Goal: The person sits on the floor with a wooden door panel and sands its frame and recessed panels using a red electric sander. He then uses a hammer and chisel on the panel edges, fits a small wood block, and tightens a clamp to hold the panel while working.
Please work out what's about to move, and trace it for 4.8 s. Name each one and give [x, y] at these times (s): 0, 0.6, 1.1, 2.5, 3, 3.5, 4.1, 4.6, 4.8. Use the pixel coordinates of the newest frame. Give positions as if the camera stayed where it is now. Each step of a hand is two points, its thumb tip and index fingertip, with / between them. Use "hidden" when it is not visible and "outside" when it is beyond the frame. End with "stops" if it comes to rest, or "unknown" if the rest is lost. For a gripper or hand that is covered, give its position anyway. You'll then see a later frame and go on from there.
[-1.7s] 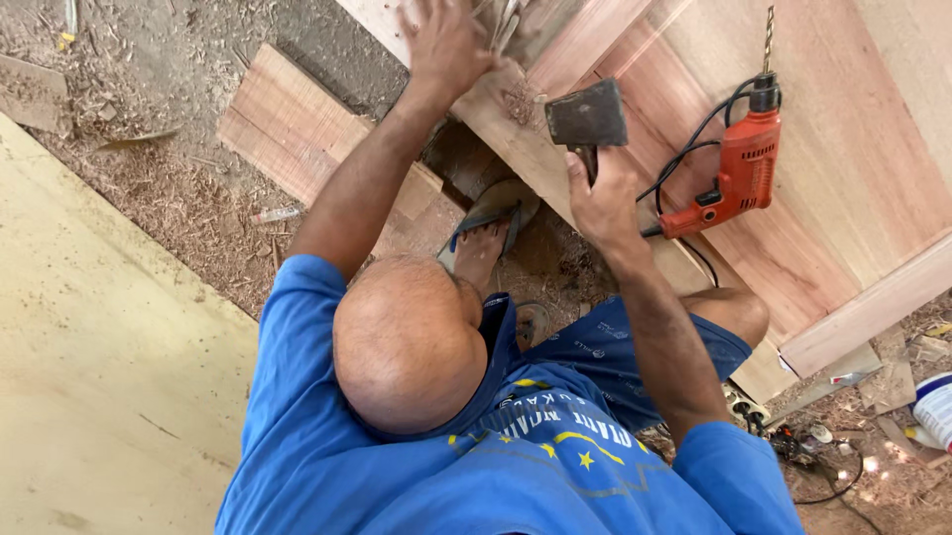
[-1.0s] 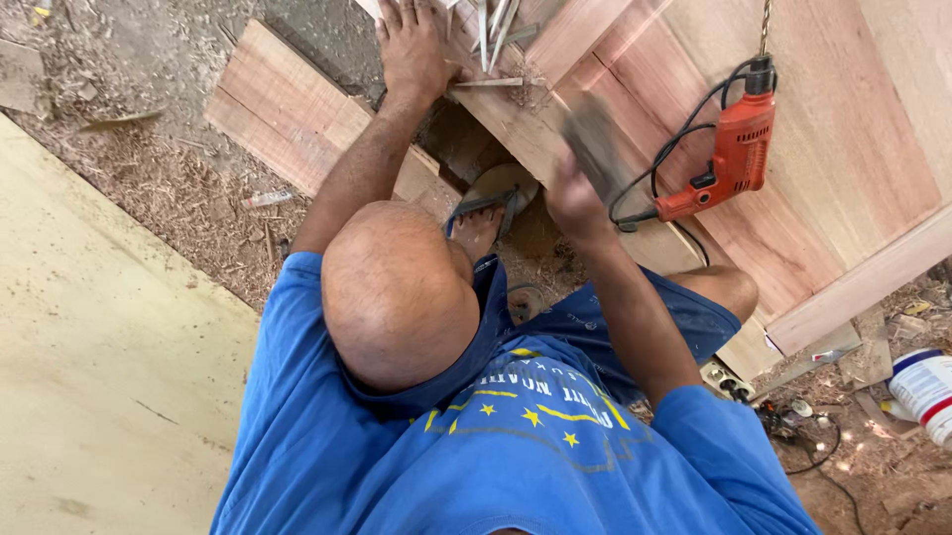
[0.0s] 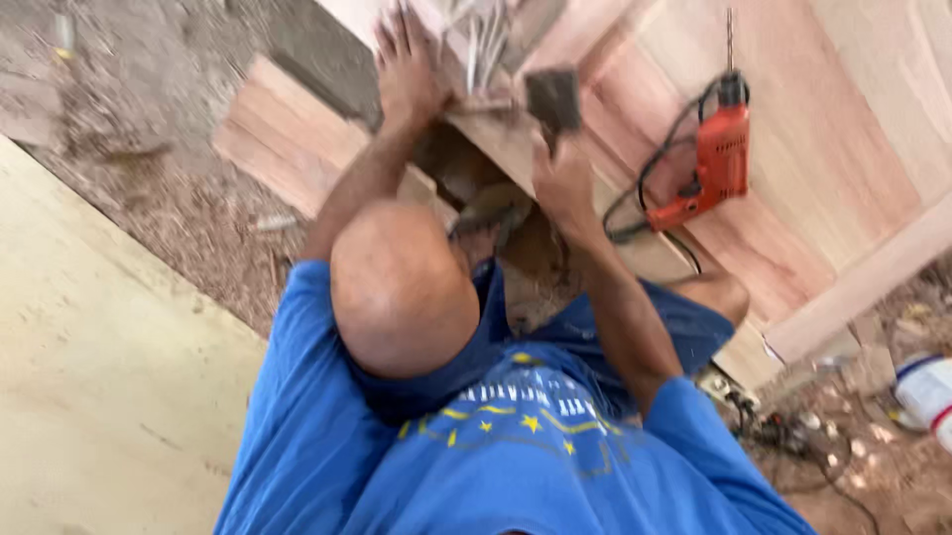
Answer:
hatchet with wooden handle: [552, 119] [614, 176] [580, 193] [575, 199] [548, 114] outside outside outside outside
wooden peg: hidden hidden [516, 80] hidden outside outside stops
left hand: [461, 68]/outside [461, 76]/outside [518, 111]/[538, 84] unknown
right hand: [536, 139]/[548, 122] [581, 164]/[589, 150] [558, 197]/[562, 208] [556, 199]/[561, 211] [528, 132]/[537, 122] outside outside outside outside

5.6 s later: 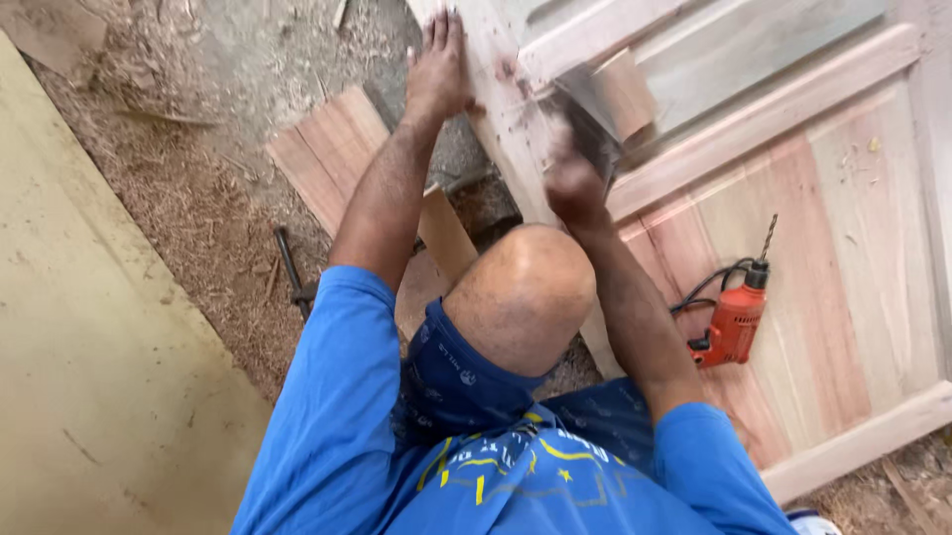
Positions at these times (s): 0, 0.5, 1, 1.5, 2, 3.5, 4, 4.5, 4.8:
hatchet with wooden handle: [580, 131] [542, 88] [575, 97] [621, 312] [610, 307] [603, 345] [832, 201] outside outside
left hand: [490, 112]/outside [491, 117]/outside [492, 114]/outside [486, 80]/[477, 25] [567, 91]/[572, 76] unknown
right hand: [551, 120]/[563, 110] [533, 106]/[550, 92] [547, 110]/[563, 115] [596, 304]/[597, 314] [594, 308]/[595, 314] [591, 341]/[584, 355] [811, 204]/[810, 194] outside outside

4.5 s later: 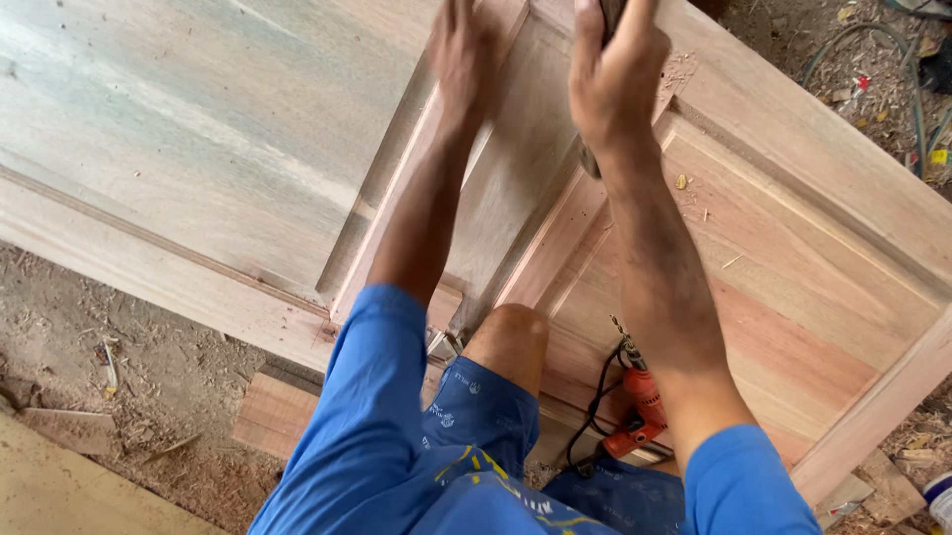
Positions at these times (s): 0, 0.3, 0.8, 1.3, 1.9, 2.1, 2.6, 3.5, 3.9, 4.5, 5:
hatchet with wooden handle: [607, 30] [571, 20] [579, 12] [557, 19] [598, 27] [697, 55] [688, 49] [597, 138] [605, 273] [601, 273] [584, 281]
left hand: [472, 32]/outside [416, 157]/[365, 130] [419, 159]/[367, 132] [419, 159]/[368, 131] [421, 163]/[372, 135] [423, 164]/[375, 136] [423, 165]/[376, 136] [420, 159]/[374, 130] [379, 207]/[378, 207] [421, 311]/[413, 303] unknown
right hand: outside outside outside outside [571, 6]/outside [607, 18]/outside [592, 25]/outside [563, 168]/[577, 169] [587, 297]/[604, 297] [587, 300]/[596, 306] [571, 320]/[586, 315]

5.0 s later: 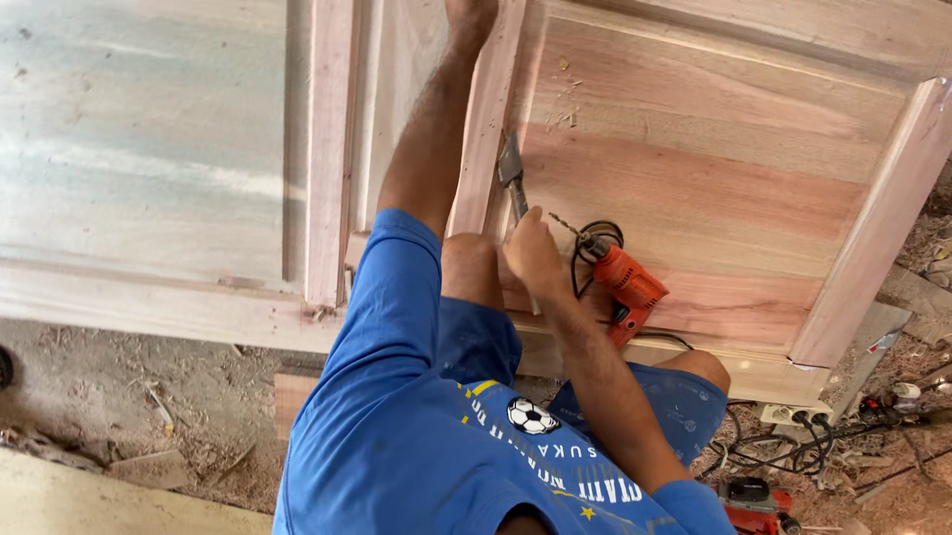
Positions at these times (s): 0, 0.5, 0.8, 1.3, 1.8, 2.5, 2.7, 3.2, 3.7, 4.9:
hatchet with wooden handle: [515, 186] [526, 188] [726, 32] outside outside [612, 14] [557, 10] [594, 17] outside [589, 34]
right hand: [514, 227]/[531, 218] [521, 216]/[537, 206] [642, 82]/[702, 38] outside [559, 15]/outside [564, 31]/[606, 3] [525, 34]/[569, 1] [545, 17]/[565, 4] [542, 6]/outside [540, 19]/[553, 5]

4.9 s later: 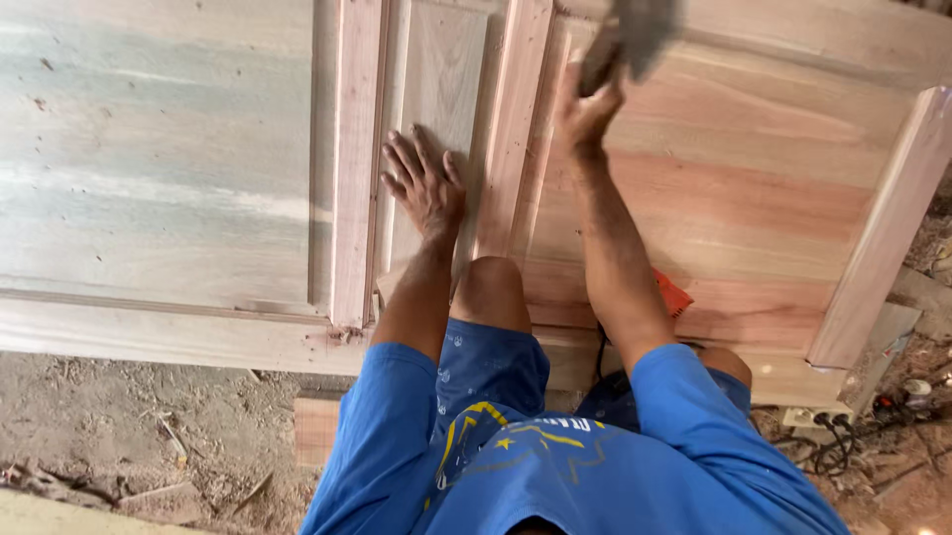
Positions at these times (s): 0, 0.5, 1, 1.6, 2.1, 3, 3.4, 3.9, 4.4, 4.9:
hatchet with wooden handle: [613, 48] [630, 300] [588, 368] [564, 332] [560, 338] [560, 338] [560, 338] [534, 358] hidden hidden
bunch of wooden pegs: [440, 316] [440, 316] [440, 316] [436, 280] [467, 369] [464, 355] [398, 313] [379, 364] [382, 476] [396, 376]
left hand: [447, 148]/[409, 121] [446, 145]/[408, 116] [386, 212]/[376, 214] [449, 274]/[438, 265] [473, 348]/[462, 352] [475, 334]/[464, 338] [412, 297]/[384, 298] [393, 341]/[406, 347] [389, 455]/[401, 459] [405, 360]/[416, 351]
right hand: [562, 34]/[573, 21] [599, 325]/[602, 335] [573, 393]/[573, 397] [568, 370]/[562, 356] [559, 385]/[555, 369] [556, 393]/[556, 373] [544, 386]/[552, 365] [554, 386]/[592, 386] [516, 389]/[520, 361] [400, 296]/[387, 242]

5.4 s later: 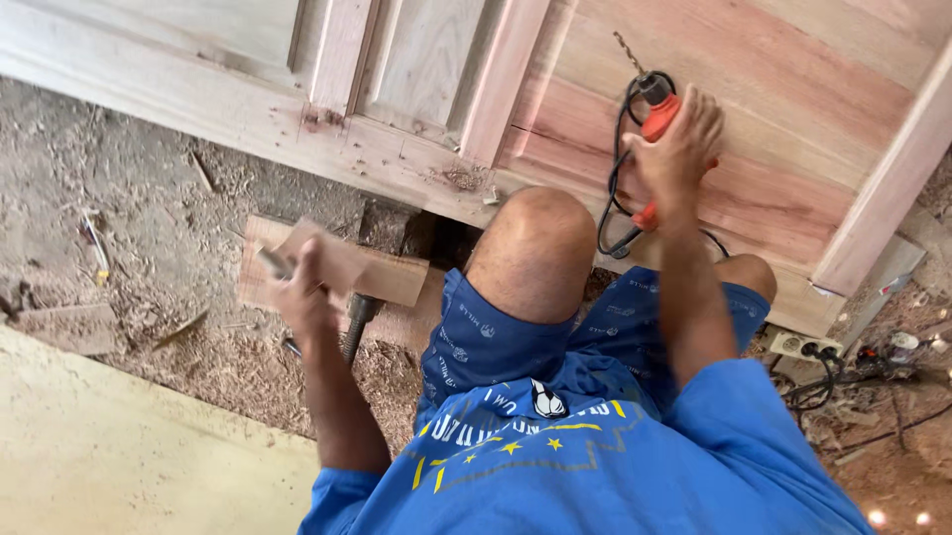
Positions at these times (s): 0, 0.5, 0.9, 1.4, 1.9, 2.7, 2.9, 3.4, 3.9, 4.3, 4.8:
red electric drill: [669, 137] [768, 165] [766, 399] [604, 464] [638, 458] hidden hidden hidden hidden hidden hidden
small wood block: [324, 259] [273, 286] [309, 296] hidden hidden [296, 259] stops
bunch of wooden pegs: [277, 265] [226, 296] [268, 283] [265, 170] [525, 185] [539, 169] [534, 164] [476, 245] [427, 313] [394, 360] [394, 362]
left hand: [313, 245]/[283, 239] [242, 273]/[244, 282] [281, 261]/[279, 269] [291, 164]/[280, 153] [523, 190]/[514, 178] [545, 177]/[529, 159] [536, 172]/[530, 158] [437, 299]/[424, 296] [415, 331]/[401, 333] [402, 350]/[385, 352] [356, 369]/[357, 358]
right hand: [619, 140]/[678, 87] [718, 172]/[769, 122] [730, 373]/[779, 396] [586, 439]/[596, 453] [633, 278]/[652, 260] [641, 343]/[641, 336] [669, 247]/[679, 234] [673, 223]/[682, 218] [674, 219]/[680, 217] [657, 223]/[661, 223] [719, 165]/[718, 166]

